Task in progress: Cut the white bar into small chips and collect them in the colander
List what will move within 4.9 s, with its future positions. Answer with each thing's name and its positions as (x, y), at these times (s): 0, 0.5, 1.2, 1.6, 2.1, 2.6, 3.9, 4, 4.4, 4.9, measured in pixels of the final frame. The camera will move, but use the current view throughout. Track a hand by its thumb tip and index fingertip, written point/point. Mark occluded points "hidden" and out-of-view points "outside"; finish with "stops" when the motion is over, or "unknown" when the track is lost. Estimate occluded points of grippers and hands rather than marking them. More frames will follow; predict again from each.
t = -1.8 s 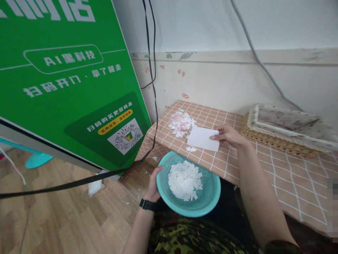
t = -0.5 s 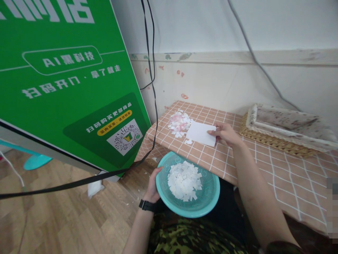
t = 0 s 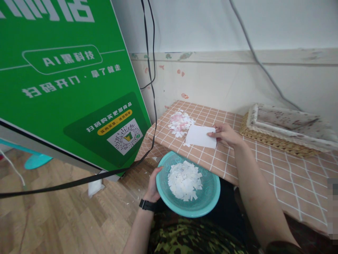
white plastic scraper card: (201, 137) (201, 137) (204, 138) (202, 142) (196, 146) (207, 131) (207, 133) stops
right hand: (208, 134)/(213, 132) (209, 137)/(213, 134) (212, 138)/(217, 136) (210, 142)/(214, 138) (205, 144)/(209, 141) (213, 128)/(216, 127) (213, 131)/(219, 130) (214, 131)/(220, 130) (214, 131)/(219, 130) (214, 131)/(215, 130)

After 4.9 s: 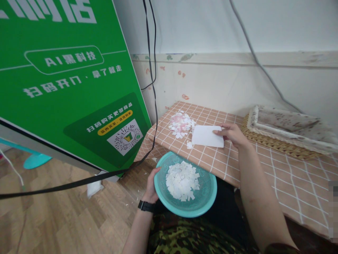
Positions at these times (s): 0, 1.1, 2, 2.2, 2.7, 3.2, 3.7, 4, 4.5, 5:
white plastic scraper card: (208, 136) (204, 133) (205, 133) (204, 135) (212, 130) (211, 156) (218, 147) (209, 141) (201, 144) (201, 149)
right hand: (215, 132)/(216, 131) (211, 126)/(208, 121) (212, 125)/(208, 119) (211, 126)/(206, 120) (222, 126)/(223, 121) (220, 162)/(224, 160) (224, 151)/(231, 152) (213, 145)/(217, 147) (208, 150)/(211, 152) (209, 157)/(211, 156)

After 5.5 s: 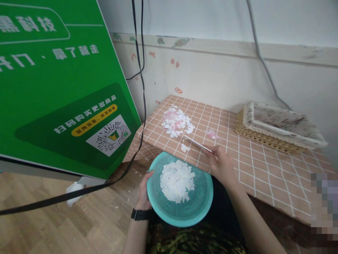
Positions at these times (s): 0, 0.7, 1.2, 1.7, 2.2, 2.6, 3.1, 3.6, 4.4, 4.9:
teal plastic colander: (180, 189) (180, 189) (179, 190) (190, 197) (196, 200) (189, 191) stops
white plastic scraper card: (198, 145) (199, 149) (205, 146) (207, 125) (205, 131) (204, 132) (210, 131) stops
left hand: (155, 173)/(159, 172) (154, 170)/(157, 171) (154, 170)/(158, 171) (163, 175)/(167, 176) (169, 179)/(173, 180) (164, 177)/(168, 177) stops
right hand: (209, 153)/(209, 153) (208, 155)/(209, 155) (217, 149)/(222, 150) (216, 123)/(218, 126) (216, 127)/(214, 128) (215, 129)/(212, 129) (218, 127)/(215, 127) (224, 125)/(221, 125) (223, 126)/(220, 125) (221, 127)/(219, 127)

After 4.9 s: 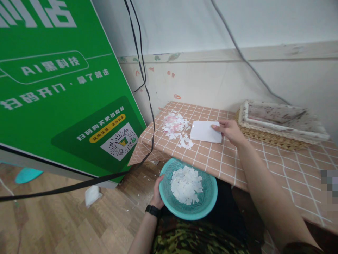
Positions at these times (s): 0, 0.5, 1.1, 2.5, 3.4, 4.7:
right hand: (213, 126)/(212, 127) (213, 127)/(212, 127) (215, 125)/(214, 125) (216, 126)/(215, 126) (218, 130)/(227, 127) (211, 134)/(218, 132)

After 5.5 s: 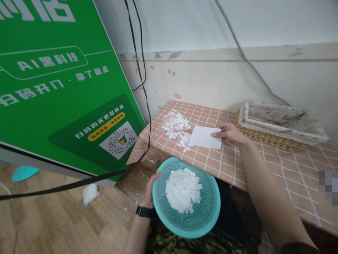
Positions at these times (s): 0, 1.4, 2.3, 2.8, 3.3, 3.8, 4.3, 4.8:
teal plastic colander: (186, 198) (183, 192) (181, 189) stops
white plastic scraper card: (206, 138) (199, 145) (195, 139) (200, 140) (196, 140) (201, 132) (204, 136) (198, 138)
left hand: (162, 175)/(165, 176) (158, 172)/(162, 173) (156, 171)/(159, 172) stops
right hand: (212, 136)/(220, 134) (207, 142)/(211, 138) (202, 137)/(208, 135) (206, 137)/(212, 135) (203, 139)/(208, 137) (208, 129)/(212, 128) (210, 133)/(217, 132) (206, 135)/(212, 133)

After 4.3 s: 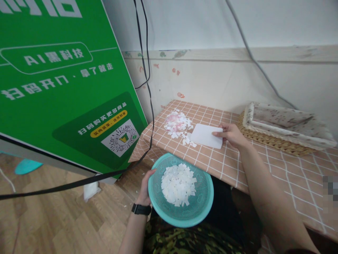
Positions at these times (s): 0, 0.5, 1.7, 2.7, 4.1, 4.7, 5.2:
white plastic scraper card: (207, 136) (201, 139) (203, 139) (202, 145) (199, 136) (198, 141) (204, 141)
right hand: (213, 134)/(220, 133) (209, 136)/(216, 134) (210, 137)/(216, 135) (210, 143)/(215, 140) (206, 133)/(212, 133) (206, 138)/(212, 136) (212, 139)/(219, 137)

